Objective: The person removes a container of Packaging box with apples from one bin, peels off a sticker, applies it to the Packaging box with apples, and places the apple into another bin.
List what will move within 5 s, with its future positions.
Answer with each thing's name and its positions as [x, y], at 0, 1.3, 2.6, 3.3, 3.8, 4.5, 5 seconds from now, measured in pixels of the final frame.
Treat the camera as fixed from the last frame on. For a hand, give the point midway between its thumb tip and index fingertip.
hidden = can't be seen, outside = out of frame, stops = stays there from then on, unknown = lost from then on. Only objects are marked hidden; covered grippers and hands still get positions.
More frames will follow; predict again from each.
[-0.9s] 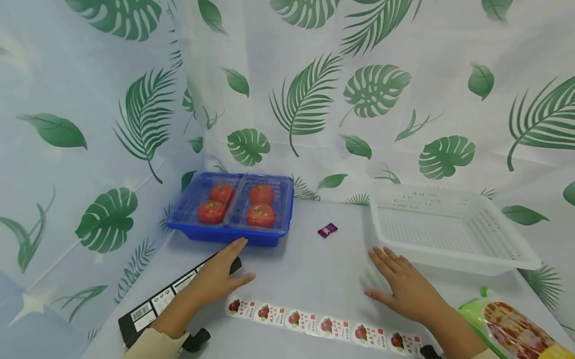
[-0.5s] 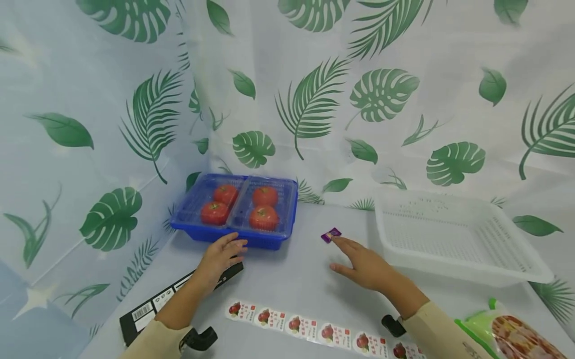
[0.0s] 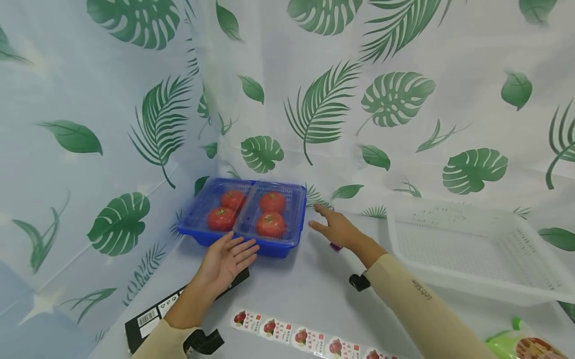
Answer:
clear plastic box with two apples: [271, 212] [271, 212] [289, 210] [304, 229] [324, 245] [346, 277] [348, 288]
left hand: [247, 233] [242, 229] [255, 219] [266, 224] [282, 229] [307, 250] [311, 261]
right hand: [320, 213] [305, 184] [332, 178] [354, 206] [375, 234] [409, 276] [413, 299]

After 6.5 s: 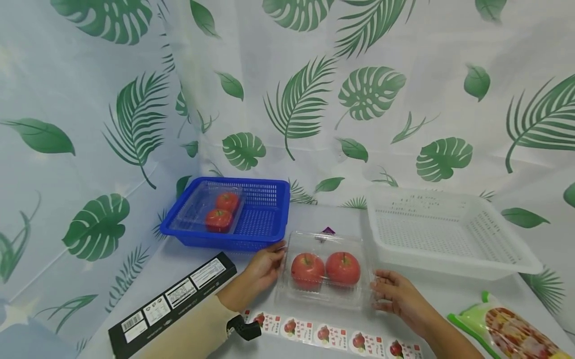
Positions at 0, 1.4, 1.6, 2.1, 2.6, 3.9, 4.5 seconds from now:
strip of fruit stickers: [315, 332] [315, 332] [315, 332] [289, 325] [274, 321] [313, 326] [319, 326]
fruit label sticker: [246, 316] [246, 316] [246, 316] [240, 316] [238, 316] [290, 304] [304, 307]
left hand: [296, 246] [280, 277] [273, 291] [254, 312] [249, 314] [302, 295] [309, 306]
right hand: [382, 276] [368, 272] [346, 281] [303, 312] [290, 321] [307, 304] [315, 304]

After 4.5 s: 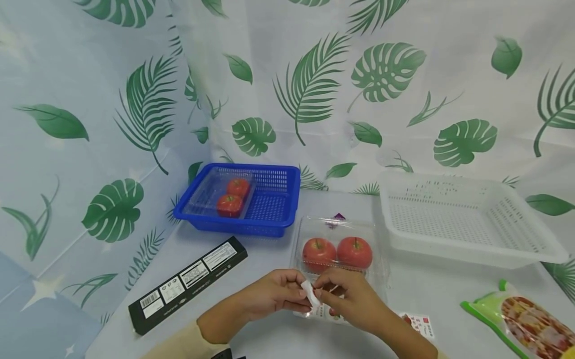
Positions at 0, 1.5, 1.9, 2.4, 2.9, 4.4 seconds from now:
fruit label sticker: [310, 293] [313, 293] [310, 293] [311, 295] [312, 292] [339, 273]
left hand: [318, 292] [322, 295] [317, 294] [313, 294] [294, 290] [256, 286]
right hand: [324, 291] [328, 298] [329, 299] [327, 299] [329, 296] [351, 264]

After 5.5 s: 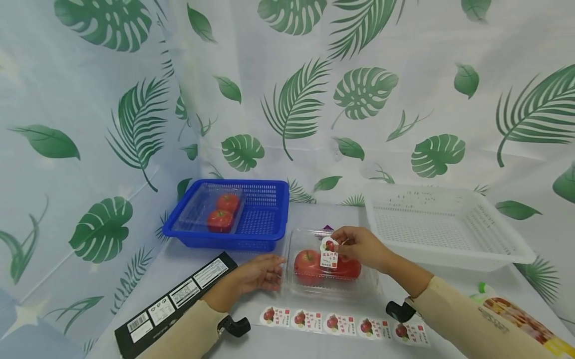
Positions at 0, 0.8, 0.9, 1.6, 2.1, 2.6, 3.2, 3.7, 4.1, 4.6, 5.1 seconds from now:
right hand: [342, 244] [342, 243] [342, 244] [339, 245] [337, 243] [333, 243] [338, 256] [348, 258] [348, 246] [354, 255] [364, 262]

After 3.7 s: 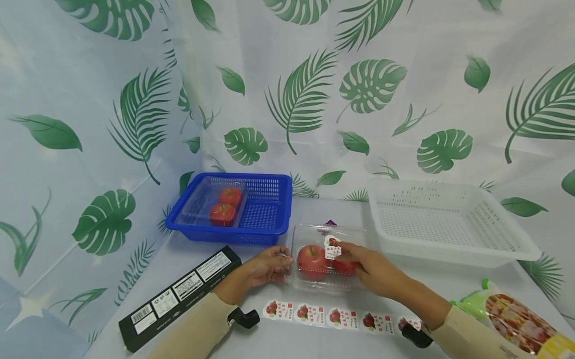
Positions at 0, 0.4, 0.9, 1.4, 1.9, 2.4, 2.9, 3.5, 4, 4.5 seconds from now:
clear plastic box with two apples: [330, 258] [330, 258] [330, 258] [330, 258] [331, 260] [337, 263] [343, 265] [340, 269] [336, 248] [337, 247]
fruit label sticker: [333, 247] [333, 247] [333, 247] [333, 247] [334, 248] [338, 251] [341, 251] [343, 255] [336, 230] [336, 235]
left hand: [300, 257] [300, 257] [301, 258] [301, 247] [306, 247] [304, 256] [301, 251] [318, 261] [318, 257] [327, 269]
right hand: [352, 253] [352, 241] [358, 251] [369, 258] [386, 274] [394, 265] [399, 252] [396, 238] [388, 229] [380, 234]

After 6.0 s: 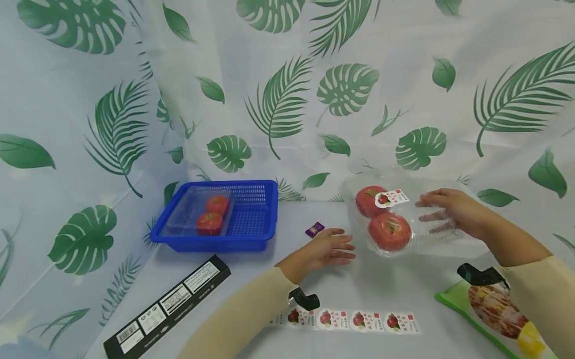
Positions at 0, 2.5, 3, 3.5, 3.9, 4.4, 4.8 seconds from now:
clear plastic box with two apples: [391, 215] hidden [425, 221] stops
fruit label sticker: [391, 198] hidden [436, 206] stops
left hand: [357, 232] [378, 233] [374, 235] [352, 222] [314, 207] [246, 188] [210, 190]

